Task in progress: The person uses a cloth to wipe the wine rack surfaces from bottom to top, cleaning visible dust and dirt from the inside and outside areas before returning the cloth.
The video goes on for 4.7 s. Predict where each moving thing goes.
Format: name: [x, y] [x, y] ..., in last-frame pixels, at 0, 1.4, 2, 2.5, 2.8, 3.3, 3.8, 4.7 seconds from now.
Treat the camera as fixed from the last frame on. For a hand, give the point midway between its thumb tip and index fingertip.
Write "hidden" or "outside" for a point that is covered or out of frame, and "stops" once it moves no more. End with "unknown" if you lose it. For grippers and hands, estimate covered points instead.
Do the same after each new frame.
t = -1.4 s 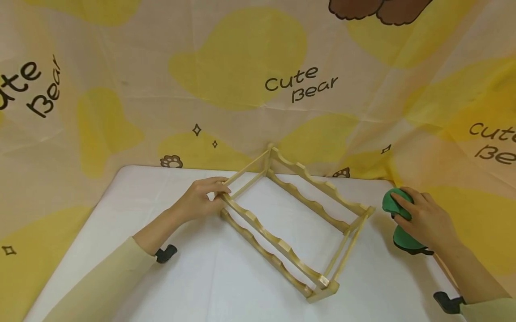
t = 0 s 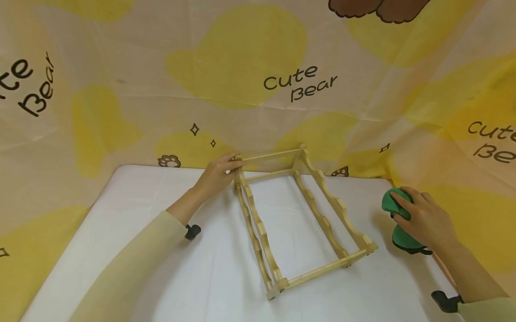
wooden wine rack: [298, 219] [299, 219] [299, 219] [299, 219] [298, 219] [296, 217] [292, 212] [288, 207]
green cleaning cloth: [405, 220] [404, 220] [403, 222] [402, 223] [402, 223] [401, 223] [399, 223] [391, 228]
left hand: [238, 167] [240, 197] [263, 249] [278, 279] [279, 282] [273, 278] [255, 266] [244, 255]
right hand: [392, 206] [392, 207] [391, 209] [389, 210] [389, 211] [388, 210] [387, 210] [380, 218]

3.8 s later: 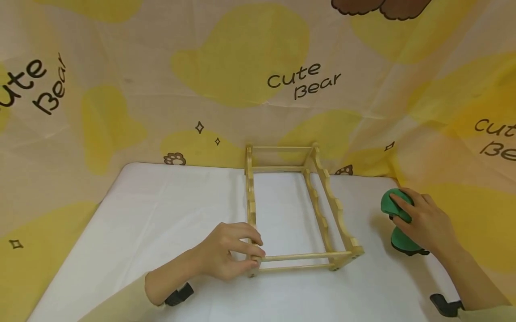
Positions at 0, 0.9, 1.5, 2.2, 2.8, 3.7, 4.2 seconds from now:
green cleaning cloth: [403, 221] [394, 225] [384, 247] [359, 276] [338, 286] [309, 282] [288, 282]
left hand: [257, 261] [247, 250] stops
right hand: [391, 208] [383, 215] [374, 241] [344, 279] [316, 290] [283, 281] [260, 278]

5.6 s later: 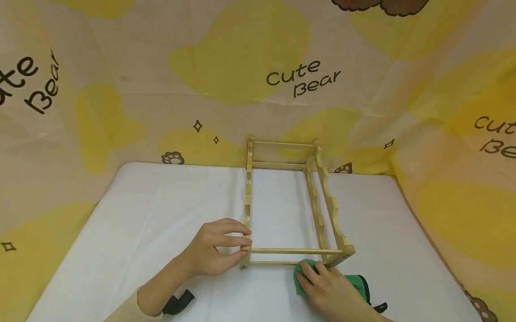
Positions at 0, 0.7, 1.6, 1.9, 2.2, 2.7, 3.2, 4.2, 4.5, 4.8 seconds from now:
green cleaning cloth: [329, 285] [352, 289] [375, 279] [373, 277] [363, 274] [338, 270] [303, 268] [314, 270] [331, 274] [346, 275]
right hand: [299, 282] [323, 289] [352, 278] [349, 277] [338, 272] [310, 270] [272, 267] [283, 268] [302, 267] [318, 267]

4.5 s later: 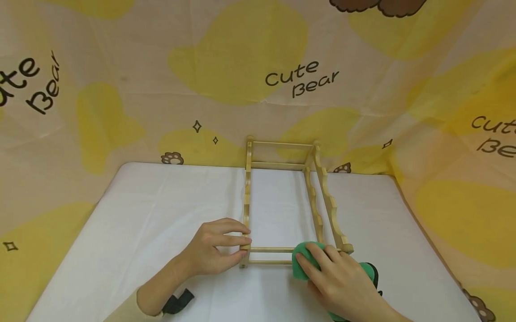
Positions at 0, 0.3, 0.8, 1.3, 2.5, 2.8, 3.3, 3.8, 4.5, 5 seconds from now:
wooden wine rack: [289, 204] [290, 204] [291, 205] [290, 204] [290, 208] [292, 211] [295, 218] [294, 220] [287, 220] [278, 219]
green cleaning cloth: [329, 272] [345, 274] [366, 273] [383, 270] [394, 259] [395, 258] [400, 256] [401, 256] [399, 256] [397, 255]
left hand: [246, 248] [247, 249] [249, 250] [249, 249] [248, 256] [246, 258] [240, 254] [235, 240] [221, 228] [209, 222]
right hand: [301, 266] [316, 266] [339, 268] [357, 266] [375, 242] [377, 240] [383, 238] [385, 238] [383, 237] [380, 236]

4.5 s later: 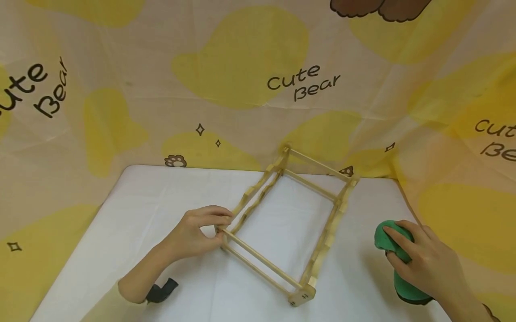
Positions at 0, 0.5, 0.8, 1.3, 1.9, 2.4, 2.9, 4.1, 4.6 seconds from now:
wooden wine rack: [289, 223] [280, 222] [282, 220] [285, 216] [287, 209] [286, 209] [286, 209] [289, 205] [291, 203]
left hand: [223, 231] [211, 224] [213, 214] [219, 197] [219, 181] [236, 212] [257, 248] [242, 246] [233, 234]
right hand: [385, 241] [383, 239] [383, 239] [382, 236] [386, 236] [385, 236] [384, 237] [383, 241] [379, 250]

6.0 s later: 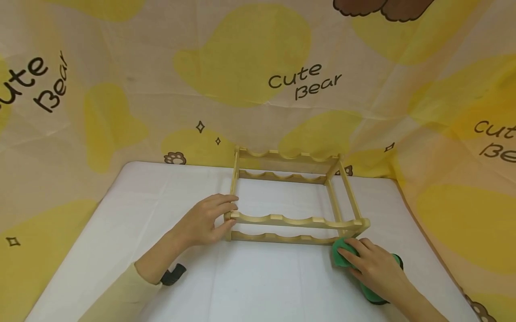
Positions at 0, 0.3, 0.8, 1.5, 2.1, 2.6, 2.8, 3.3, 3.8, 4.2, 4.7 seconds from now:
green cleaning cloth: [363, 266] [358, 266] [342, 262] [325, 259] [303, 255] [281, 253] [273, 251] [262, 249] [271, 251] [289, 255] [315, 257]
right hand: [342, 262] [336, 262] [320, 258] [302, 257] [279, 253] [257, 250] [250, 248] [239, 244] [247, 245] [265, 248] [291, 250]

